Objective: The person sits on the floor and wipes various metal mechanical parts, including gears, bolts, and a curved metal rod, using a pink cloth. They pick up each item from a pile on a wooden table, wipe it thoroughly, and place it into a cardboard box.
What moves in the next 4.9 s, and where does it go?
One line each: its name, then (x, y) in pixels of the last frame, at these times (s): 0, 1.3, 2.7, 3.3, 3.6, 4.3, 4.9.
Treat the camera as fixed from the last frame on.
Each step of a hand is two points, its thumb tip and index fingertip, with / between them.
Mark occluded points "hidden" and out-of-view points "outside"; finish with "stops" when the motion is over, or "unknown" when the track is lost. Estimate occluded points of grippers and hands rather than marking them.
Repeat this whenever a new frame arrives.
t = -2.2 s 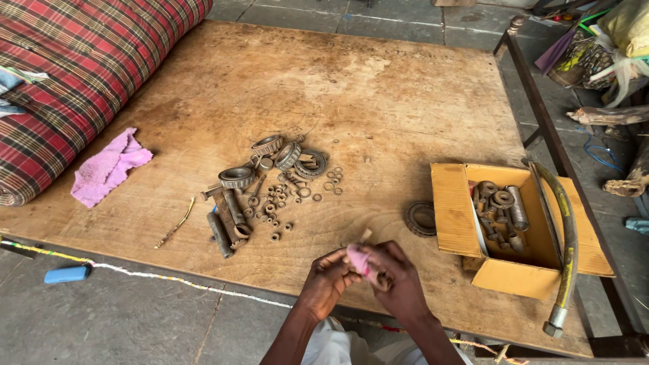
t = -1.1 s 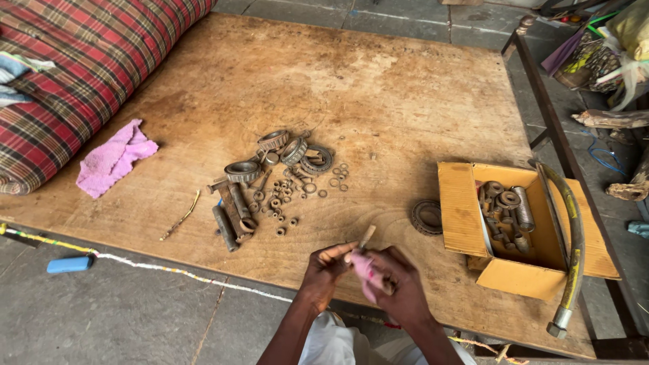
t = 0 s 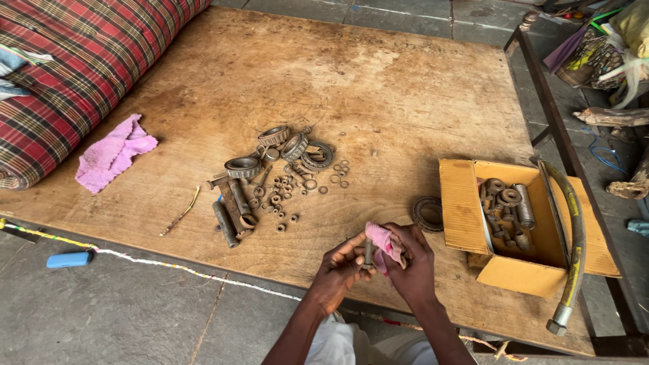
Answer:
pink cloth with red stripe: (384, 243) (370, 263) (374, 243) (364, 264) (366, 267) (365, 245) (362, 253)
metal bolt: (368, 253) (363, 237) (356, 242) (346, 237) (345, 240) (350, 240) (335, 239)
left hand: (361, 260)/(370, 238) (367, 263)/(365, 234) (350, 251)/(354, 242) (346, 252)/(354, 248) (346, 251)/(355, 248) (349, 248)/(353, 236) (343, 245)/(344, 238)
right hand: (382, 256)/(383, 229) (372, 267)/(367, 245) (374, 252)/(371, 225) (362, 263)/(361, 238) (362, 268)/(358, 245) (366, 252)/(361, 225) (370, 256)/(364, 232)

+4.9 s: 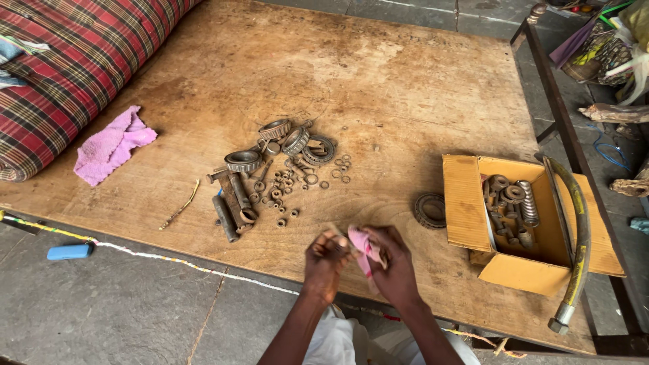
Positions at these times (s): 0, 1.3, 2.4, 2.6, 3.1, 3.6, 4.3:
pink cloth with red stripe: (364, 248) (377, 249) (377, 253) (370, 263) (385, 253) (380, 255) (375, 253)
metal bolt: (337, 234) (346, 242) (353, 238) (343, 238) (350, 242) (344, 241) (352, 240)
right hand: (371, 252)/(366, 228) (379, 256)/(372, 237) (385, 251)/(375, 226) (368, 250)/(367, 238) (385, 246)/(386, 238) (379, 254)/(380, 239) (379, 257)/(381, 231)

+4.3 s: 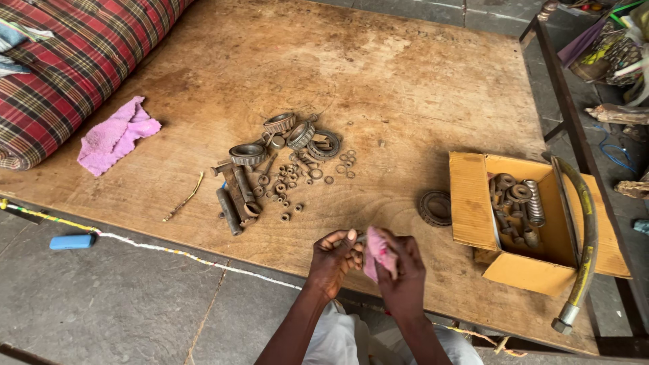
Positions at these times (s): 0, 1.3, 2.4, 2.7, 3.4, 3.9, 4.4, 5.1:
pink cloth with red stripe: (378, 252) (389, 252) (373, 259) (380, 241) (380, 236) (356, 246) (360, 250) (382, 232)
metal bolt: (355, 239) (356, 241) (351, 232) (354, 235) (352, 237) (363, 230) (361, 226) (363, 235)
left hand: (351, 233)/(356, 239) (348, 232)/(355, 243) (353, 235)/(357, 231) (355, 241)/(361, 232) (353, 247)/(354, 231) (355, 247)/(358, 239) (340, 230)/(353, 230) (362, 247)/(367, 232)
right hand: (382, 257)/(385, 231) (388, 247)/(390, 225) (378, 251)/(377, 231) (385, 241)/(381, 217) (379, 245)/(376, 221) (364, 255)/(360, 227) (366, 257)/(363, 229) (379, 235)/(378, 212)

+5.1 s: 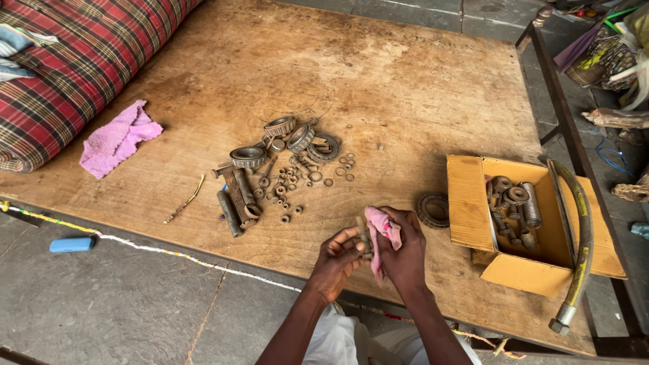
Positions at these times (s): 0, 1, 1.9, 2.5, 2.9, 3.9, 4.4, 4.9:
pink cloth with red stripe: (381, 232) (373, 239) (359, 266) (368, 253) (352, 264) (438, 260) (536, 283) (430, 277)
metal bolt: (363, 235) (356, 231) (351, 231) (362, 227) (349, 229) (411, 233) (498, 188) hidden
left hand: (361, 247)/(366, 232) (352, 245)/(356, 234) (348, 242)/(355, 231) (357, 244)/(364, 233) (348, 246)/(355, 241) (404, 241)/(409, 234) (516, 224)/(505, 185) (344, 194)/(346, 196)
right hand: (379, 235)/(378, 212) (374, 238)/(379, 218) (363, 262)/(357, 239) (370, 253)/(370, 231) (360, 262)/(354, 238) (442, 251)/(444, 247) (547, 274)/(558, 271) (433, 263)/(440, 253)

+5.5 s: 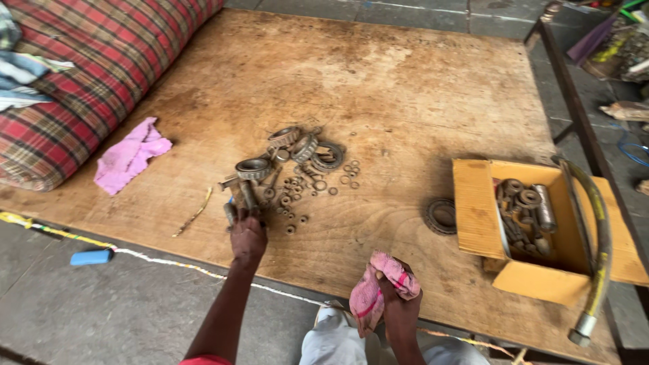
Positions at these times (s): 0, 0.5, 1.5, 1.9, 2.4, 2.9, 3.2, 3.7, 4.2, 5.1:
pink cloth with red stripe: (379, 286) (379, 281) (379, 273) (389, 273) (389, 261) (375, 264) (386, 266) (378, 276) (373, 267) (387, 257)
short rusty metal bushing: (253, 215) (307, 228) (359, 259) (367, 254) (359, 254) (345, 247) (343, 241) (337, 244) (352, 241) (363, 251)
left hand: (265, 222)/(256, 208) (311, 229)/(309, 209) (363, 262)/(367, 235) (369, 268)/(371, 236) (364, 263)/(366, 230) (357, 252)/(354, 225) (354, 252)/(343, 219) (338, 237)/(346, 225) (345, 238)/(350, 234) (363, 257)/(361, 233)
right hand: (379, 273)/(382, 262) (378, 268)/(382, 253) (379, 273)/(376, 248) (381, 265)/(386, 245) (394, 261)/(388, 239) (385, 268)/(372, 244) (390, 267)/(379, 244) (387, 272)/(369, 249) (380, 267)/(379, 241) (393, 263)/(383, 233)

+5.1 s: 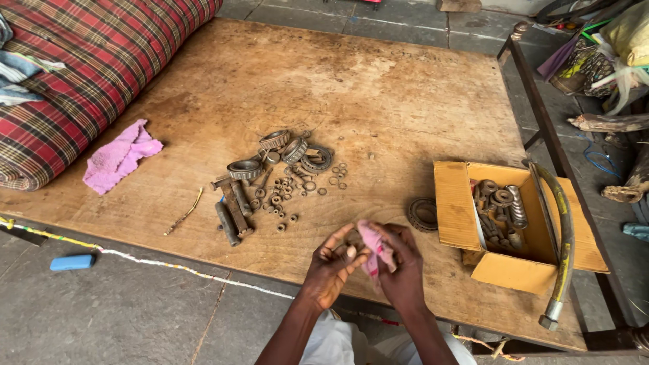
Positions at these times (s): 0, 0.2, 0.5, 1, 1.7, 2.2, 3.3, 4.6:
pink cloth with red stripe: (375, 248) (371, 256) (373, 257) (364, 260) (371, 251) (374, 255) (362, 258) (367, 262)
short rusty metal bushing: (353, 243) (351, 248) (345, 244) (336, 237) (349, 238) (331, 236) (344, 242) (345, 248)
left hand: (352, 250)/(351, 229) (355, 256)/(356, 233) (354, 247)/(352, 230) (342, 239)/(337, 227) (358, 248)/(350, 233) (340, 240)/(331, 224) (350, 246)/(349, 225) (352, 256)/(352, 232)
right hand: (381, 254)/(371, 225) (379, 261)/(366, 231) (374, 255)/(367, 232) (367, 256)/(368, 235) (370, 244)/(374, 227) (373, 247)/(376, 230) (358, 252)/(365, 234) (366, 256)/(359, 236)

